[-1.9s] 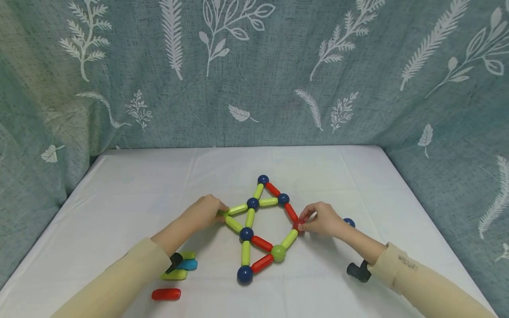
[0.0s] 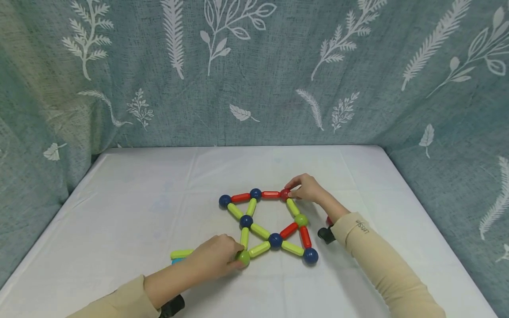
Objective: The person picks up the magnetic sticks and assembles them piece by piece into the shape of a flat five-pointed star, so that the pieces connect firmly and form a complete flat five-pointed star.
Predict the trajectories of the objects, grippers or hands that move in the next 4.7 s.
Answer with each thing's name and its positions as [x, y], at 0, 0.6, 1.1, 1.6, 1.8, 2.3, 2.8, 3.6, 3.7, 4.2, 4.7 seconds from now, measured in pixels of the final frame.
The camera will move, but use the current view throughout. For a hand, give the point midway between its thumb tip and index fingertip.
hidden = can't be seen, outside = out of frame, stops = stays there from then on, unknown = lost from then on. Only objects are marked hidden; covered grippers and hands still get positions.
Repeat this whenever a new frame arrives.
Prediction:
lime green magnetic stick: [182, 254] [182, 254] [187, 253] [219, 204] [237, 189] [266, 182] [265, 182] [264, 184] [264, 184] [264, 184] [258, 185]
left hand: [233, 255] [175, 250] [177, 251] [207, 205] [225, 190] [253, 182] [252, 184] [224, 199] [223, 199] [222, 200] [218, 205]
right hand: [276, 191] [277, 191] [277, 191] [277, 191] [277, 191] [278, 191] [278, 191] [278, 195] [279, 196] [281, 203] [288, 214]

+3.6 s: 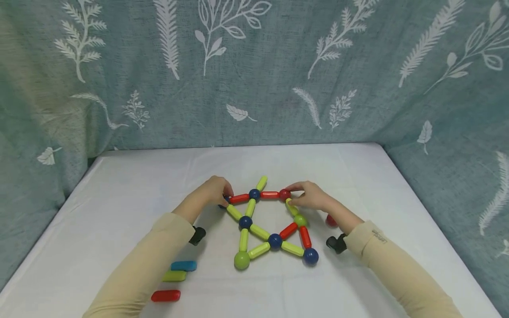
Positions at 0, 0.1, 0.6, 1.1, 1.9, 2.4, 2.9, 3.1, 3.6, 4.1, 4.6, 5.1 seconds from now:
magnetic stick-and-ball star assembly: [268, 223] [268, 224] [268, 223] [266, 224] [259, 223] stops
lime green magnetic stick: [262, 184] [262, 184] [262, 184] [256, 185] [231, 195] [225, 198] stops
light blue magnetic stick: [184, 266] [184, 266] [184, 266] [184, 266] [184, 266] [184, 266] [185, 264] [185, 261] [225, 185] [235, 187] stops
left hand: [222, 200] [221, 200] [220, 201] [216, 206] [205, 234] [194, 247] [171, 263] [172, 259] [209, 186] [221, 185] stops
right hand: [276, 195] [277, 196] [280, 202] [287, 213] [275, 198] [269, 193] stops

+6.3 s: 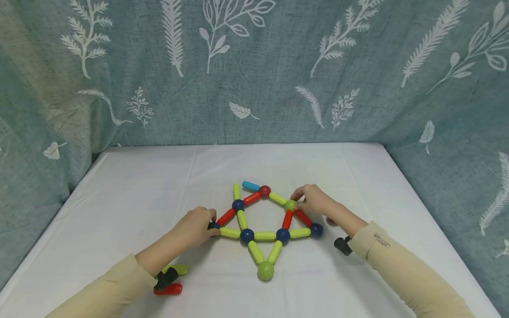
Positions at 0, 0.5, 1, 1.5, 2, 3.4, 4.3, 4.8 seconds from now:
lime green magnetic stick: [237, 192] [254, 184] [258, 184] stops
light blue magnetic stick: [251, 186] [270, 185] stops
red magnetic ball: [331, 222] [331, 222] [331, 222] [331, 222] [333, 216] [273, 171] [265, 172] [265, 174]
left hand: [209, 227] [214, 205] [215, 201] stops
right hand: [281, 203] [288, 218] [289, 220] [314, 210] [316, 216] [259, 171] [252, 174] [255, 175]

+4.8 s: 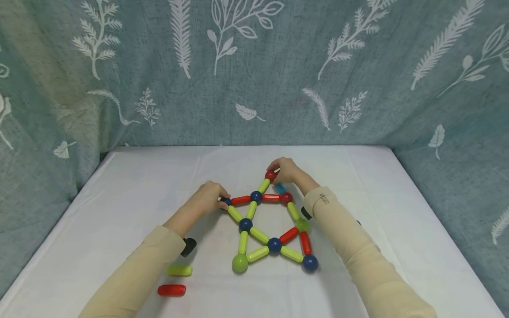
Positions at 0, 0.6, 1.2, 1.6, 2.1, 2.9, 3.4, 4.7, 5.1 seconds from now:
lime green magnetic stick: [263, 186] [263, 186] [263, 186] [263, 186] [263, 186] [263, 186] [261, 185] [231, 203] [231, 204]
light blue magnetic stick: [280, 189] [279, 186] [278, 186] [278, 186] [279, 187] [279, 187] [275, 185] [238, 191] [238, 191]
red magnetic ball: [270, 176] [271, 176] [271, 176] [271, 176] [272, 176] [272, 176] [267, 175] [223, 192] [223, 191]
left hand: [221, 202] [220, 201] [221, 202] [220, 201] [221, 201] [221, 201] [218, 205] [220, 248] [193, 255]
right hand: [260, 176] [268, 186] [263, 179] [264, 179] [273, 184] [298, 256] [301, 252] [302, 196] [303, 196]

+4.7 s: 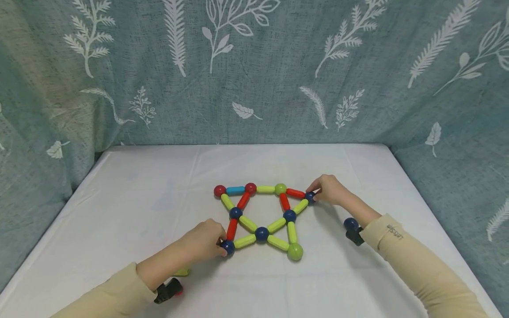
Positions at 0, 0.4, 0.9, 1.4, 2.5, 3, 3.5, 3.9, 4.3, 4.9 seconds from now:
lime green magnetic stick: [227, 202] [228, 203] [228, 203] [228, 203] [228, 203] [228, 203] [228, 203] [228, 203] [228, 203] [226, 215]
light blue magnetic stick: [235, 191] [235, 190] [235, 190] [235, 190] [235, 190] [235, 190] [235, 190] [235, 190] [235, 190] [230, 201]
red magnetic ball: [220, 192] [220, 191] [220, 191] [220, 191] [220, 191] [220, 191] [221, 190] [221, 190] [220, 191] [214, 203]
lime green magnetic stick: [182, 272] [182, 272] [178, 271] [196, 231] [261, 176] [260, 176] [258, 177] [258, 177] [258, 177] [251, 183]
left hand: [217, 248] [190, 255] [170, 268] [188, 232] [250, 177] [248, 177] [243, 179] [219, 186] [215, 191] [210, 202]

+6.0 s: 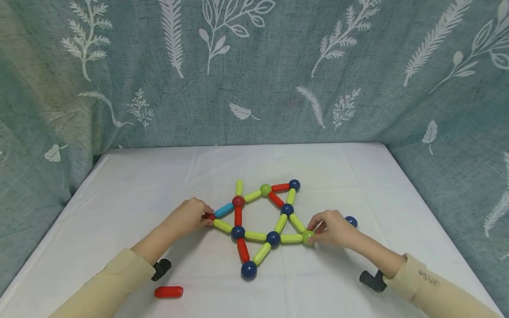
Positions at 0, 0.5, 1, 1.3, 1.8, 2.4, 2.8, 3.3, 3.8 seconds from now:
lime green magnetic stick: [223, 226] [239, 243] [249, 252] stops
light blue magnetic stick: [224, 210] [229, 230] [236, 240] stops
red magnetic ball: [208, 218] [220, 246] [232, 260] stops
lime green magnetic stick: [239, 188] [226, 202] [225, 213] stops
red magnetic stick: [169, 292] [169, 292] [169, 292] [169, 292] [168, 291] [197, 234] [224, 197] [230, 197] [231, 198]
left hand: [205, 219] [211, 251] [222, 263] [209, 265] [157, 290] [186, 236] [212, 198] [219, 196] [219, 195]
right hand: [296, 234] [298, 204] [295, 196] stops

